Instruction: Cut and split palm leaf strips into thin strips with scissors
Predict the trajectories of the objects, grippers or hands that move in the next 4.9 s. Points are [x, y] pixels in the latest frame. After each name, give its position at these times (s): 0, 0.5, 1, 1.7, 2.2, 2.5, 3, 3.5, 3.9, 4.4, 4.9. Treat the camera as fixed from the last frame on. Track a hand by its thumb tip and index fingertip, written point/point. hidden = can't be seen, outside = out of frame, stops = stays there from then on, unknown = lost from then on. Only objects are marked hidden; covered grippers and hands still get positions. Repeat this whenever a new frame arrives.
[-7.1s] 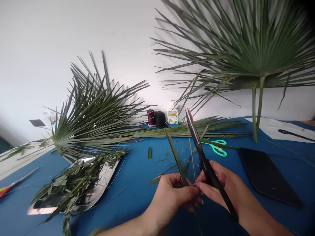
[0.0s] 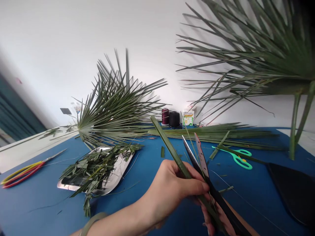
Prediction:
large black-handled scissors: hidden hidden [217, 163] [210, 171] stops
wide palm leaf strip: [186, 172] [190, 177] [180, 165] [200, 183] [200, 183] [201, 183] [204, 183] [201, 180] [206, 183] [212, 187] [224, 205]
thin palm leaf strip: [194, 149] [187, 141] [193, 150] [223, 169] [228, 170] [231, 170] [246, 181] [231, 172] [240, 174] [231, 172] [240, 186]
left hand: [213, 187]/[207, 188] [219, 199]/[216, 201] [202, 173]/[196, 173] [221, 224]/[220, 220] [214, 220]/[215, 216] [215, 224]/[217, 220] [216, 230]/[218, 227] [212, 220]/[215, 223] [212, 215]/[212, 215] [230, 210]/[223, 214] outside/[234, 231]

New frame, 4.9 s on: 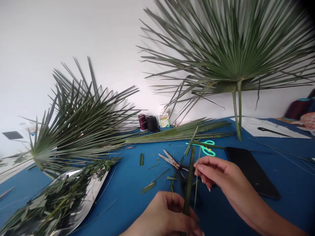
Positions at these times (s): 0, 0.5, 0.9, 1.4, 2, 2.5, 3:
large black-handled scissors: [179, 168] [179, 168] [179, 168] [179, 168] [185, 161] [188, 153] [183, 152]
wide palm leaf strip: [188, 197] [172, 201] [175, 199] [167, 187] [153, 175] [146, 169] [155, 181]
thin palm leaf strip: [197, 176] [187, 188] [191, 188] [177, 181] [159, 165] [155, 161] [172, 176]
left hand: [200, 227]/[195, 218] [191, 192]/[189, 197] [192, 208]/[191, 206] [182, 200]/[181, 184] [162, 168]/[161, 161] [161, 167]/[157, 163] [176, 189]/[169, 181]
right hand: [195, 164]/[193, 170] [186, 179]/[185, 186] [190, 169]/[188, 168] [193, 178]/[191, 174] [200, 175]/[199, 168] [191, 186]/[194, 186] [181, 186]/[179, 186]

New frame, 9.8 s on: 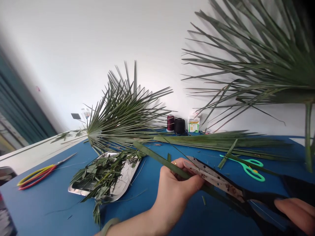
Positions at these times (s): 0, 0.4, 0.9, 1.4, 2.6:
large black-handled scissors: hidden hidden [243, 170] [244, 165] [231, 188]
wide palm leaf strip: [186, 175] [152, 180] [194, 199] [216, 183] [203, 188]
thin palm leaf strip: hidden hidden outside [240, 232] hidden
left hand: [206, 178]/[205, 176] [185, 159]/[188, 161] [196, 176]/[196, 158] [233, 207]/[228, 196] [219, 195]/[216, 195]

